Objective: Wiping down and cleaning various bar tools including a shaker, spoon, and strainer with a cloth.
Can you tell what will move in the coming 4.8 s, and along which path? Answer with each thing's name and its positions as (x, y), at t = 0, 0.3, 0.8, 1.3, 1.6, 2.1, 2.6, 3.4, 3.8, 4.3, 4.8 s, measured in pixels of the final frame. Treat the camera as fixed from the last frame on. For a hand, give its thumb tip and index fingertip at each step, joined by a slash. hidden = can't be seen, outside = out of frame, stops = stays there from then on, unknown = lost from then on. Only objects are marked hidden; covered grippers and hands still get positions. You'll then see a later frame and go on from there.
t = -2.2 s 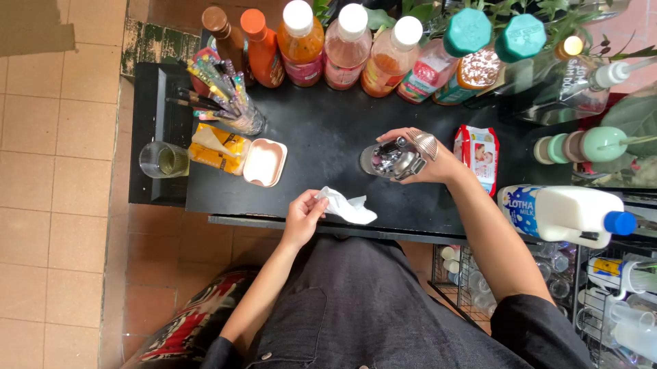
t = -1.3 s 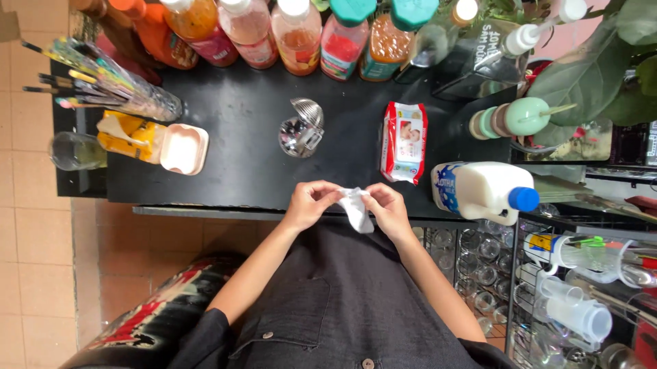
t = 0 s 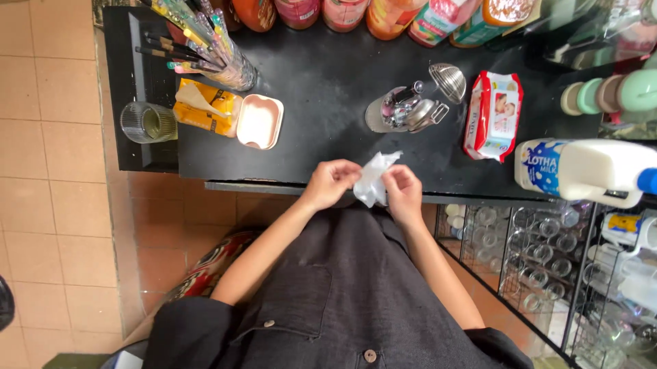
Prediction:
white wet wipe: (374, 178) (381, 170) (417, 174) (446, 165) (441, 169) (324, 166) (336, 186) (366, 181) (349, 175) (338, 148) (349, 170)
metal bar spoon: hidden hidden hidden (385, 105) (344, 98) (311, 181) (319, 173) (357, 169) (340, 176) (330, 166) (339, 184)
left hand: (359, 176)/(360, 172) (348, 159)/(350, 156) (383, 162)/(382, 160) (390, 102)/(383, 102) (325, 102)/(319, 101) (307, 184)/(306, 178) (311, 174)/(311, 171) (354, 172)/(353, 169) (340, 178)/(336, 176) (315, 191)/(317, 188) (321, 200)/(343, 203)
right hand: (385, 174)/(385, 174) (415, 172)/(411, 167) (436, 169)/(426, 166) (449, 167)/(443, 171) (444, 185)/(433, 175) (327, 180)/(321, 166) (340, 199)/(334, 190) (362, 189)/(354, 187) (345, 184)/(337, 181) (337, 156)/(333, 144) (342, 183)/(344, 179)

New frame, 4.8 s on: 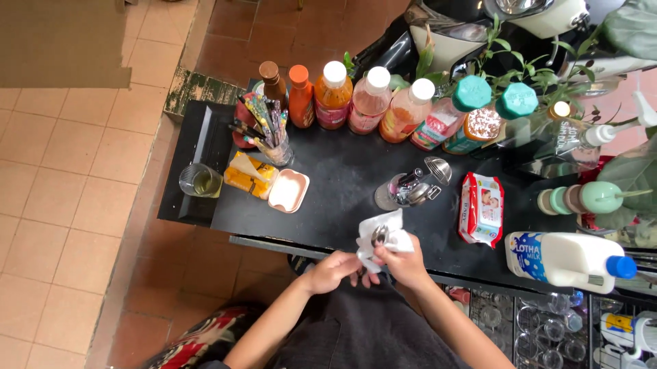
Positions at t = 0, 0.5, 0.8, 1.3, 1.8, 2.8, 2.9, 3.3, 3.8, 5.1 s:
white wet wipe: (382, 237) (382, 215) (383, 207) (375, 202) (360, 227) (361, 225) (364, 224) (368, 221) (370, 211) (384, 207)
metal bar spoon: (374, 247) (363, 222) (357, 215) (352, 220) (344, 236) (352, 231) (353, 231) (356, 229) (359, 219) (357, 221)
left hand: (359, 257)/(377, 264) (359, 246)/(365, 249) (357, 236)/(363, 234) (347, 239)/(353, 236) (347, 243)/(346, 243) (352, 230)/(351, 229) (356, 232)/(354, 230) (359, 232)/(356, 230) (357, 229)/(356, 229) (344, 232)/(339, 244)
right hand: (375, 247)/(376, 245) (384, 225)/(381, 224) (401, 217)/(382, 204) (371, 213)/(372, 200) (366, 229)/(358, 220) (364, 226)/(360, 219) (366, 224)/(362, 215) (373, 223)/(368, 219) (373, 226)/(372, 225) (383, 211)/(373, 197)

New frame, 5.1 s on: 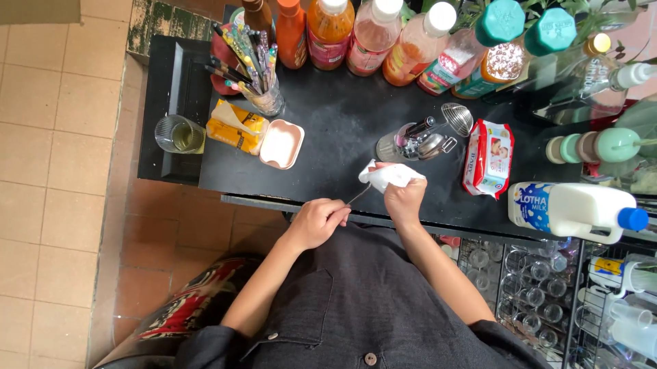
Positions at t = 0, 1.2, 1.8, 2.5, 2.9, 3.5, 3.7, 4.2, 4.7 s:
white wet wipe: (389, 176) (352, 173) (347, 182) (414, 176) (388, 163) (419, 165) (373, 178) (342, 188) (324, 205)
metal bar spoon: (360, 194) (317, 194) (362, 171) (382, 194) (366, 194) (363, 182) (345, 166) (333, 184) (300, 193)
left hand: (347, 209)/(341, 220) (303, 204)/(302, 214) (339, 200)/(342, 208) (369, 206)/(366, 217) (366, 202)/(363, 213) (343, 200)/(339, 211) (331, 194)/(333, 208) (293, 181)/(294, 184) (279, 160)/(274, 170)
right hand: (388, 181)/(377, 165) (346, 176)/(342, 166) (345, 183)/(326, 177) (415, 165)/(406, 157) (380, 178)/(364, 172) (409, 159)/(406, 148) (359, 182)/(352, 167) (332, 203)/(313, 206) (317, 216)/(311, 231)

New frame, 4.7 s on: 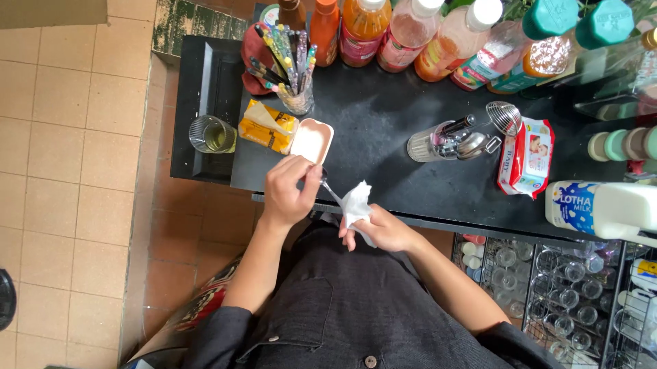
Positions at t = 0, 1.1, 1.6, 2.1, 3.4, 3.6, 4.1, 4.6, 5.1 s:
white wet wipe: (356, 207) (408, 197) (410, 176) (397, 188) (390, 212) (396, 210) (390, 208) stops
metal bar spoon: (335, 196) (401, 188) (400, 203) (377, 198) (375, 181) (387, 180) (381, 179) (376, 182) (382, 178)
left hand: (316, 164)/(311, 173) (401, 169)/(394, 176) (396, 172)/(388, 180) (365, 166)/(358, 173) (368, 154)/(364, 163) (385, 158)/(380, 165) (377, 154)/(372, 161) (374, 159)/(369, 167) (382, 150)/(378, 155)
right hand: (350, 218)/(343, 233) (398, 204)/(386, 222) (401, 189)/(393, 183) (391, 191)/(387, 187) (385, 200)/(376, 202) (393, 193)/(381, 192) (384, 195)/(374, 186) (386, 191)/(380, 188) (385, 198)/(377, 197)

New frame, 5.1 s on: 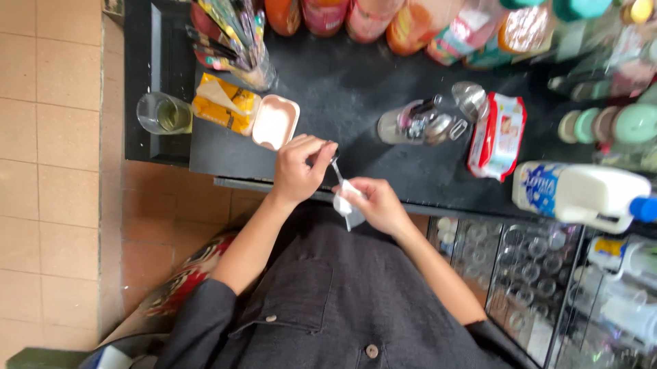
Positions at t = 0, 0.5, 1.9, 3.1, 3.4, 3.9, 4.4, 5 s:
white wet wipe: (346, 202) (376, 190) (339, 178) (381, 162) (373, 166) (367, 158) (355, 161) (354, 159)
metal bar spoon: (338, 173) (368, 176) (324, 176) (346, 163) (356, 157) (358, 176) (347, 179) (344, 180)
left hand: (334, 146)/(331, 150) (377, 165)/(375, 159) (323, 180)/(323, 177) (346, 181)/(352, 189) (355, 179)/(361, 189) (359, 188)/(362, 193) (346, 192)/(350, 196) (343, 192)/(348, 196)
right hand: (343, 192)/(336, 191) (375, 174)/(365, 176) (348, 170)/(339, 166) (390, 156)/(388, 147) (379, 159)/(374, 150) (369, 156)/(371, 138) (354, 158)/(355, 151) (357, 161)/(353, 156)

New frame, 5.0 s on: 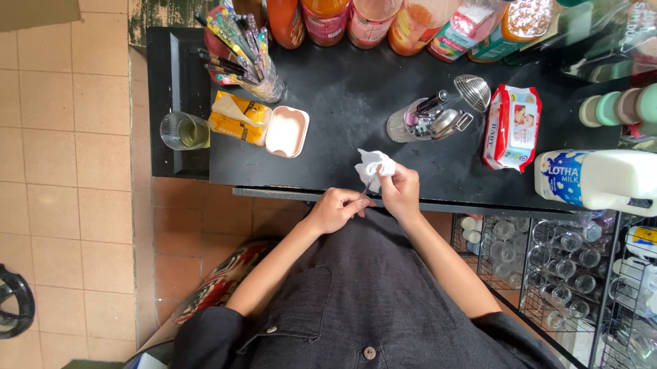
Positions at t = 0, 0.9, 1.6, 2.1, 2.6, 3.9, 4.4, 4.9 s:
white wet wipe: (375, 167) (388, 167) (401, 140) (366, 163) (387, 165) (371, 161) (380, 168) (403, 157)
metal bar spoon: (366, 189) (382, 184) (353, 166) (360, 179) (374, 179) (354, 178) (360, 168) (339, 146)
left hand: (366, 201)/(371, 204) (379, 197)/(385, 201) (346, 187)/(352, 193) (356, 185)/(365, 194) (370, 186)/(378, 191) (348, 190)/(353, 201) (347, 181)/(359, 194) (333, 169)/(346, 180)
right hand: (377, 169)/(373, 165) (391, 167)/(384, 170) (404, 150)/(394, 144) (368, 159)/(357, 163) (399, 152)/(392, 141) (364, 148)/(357, 141) (407, 153)/(372, 139) (414, 151)/(396, 144)

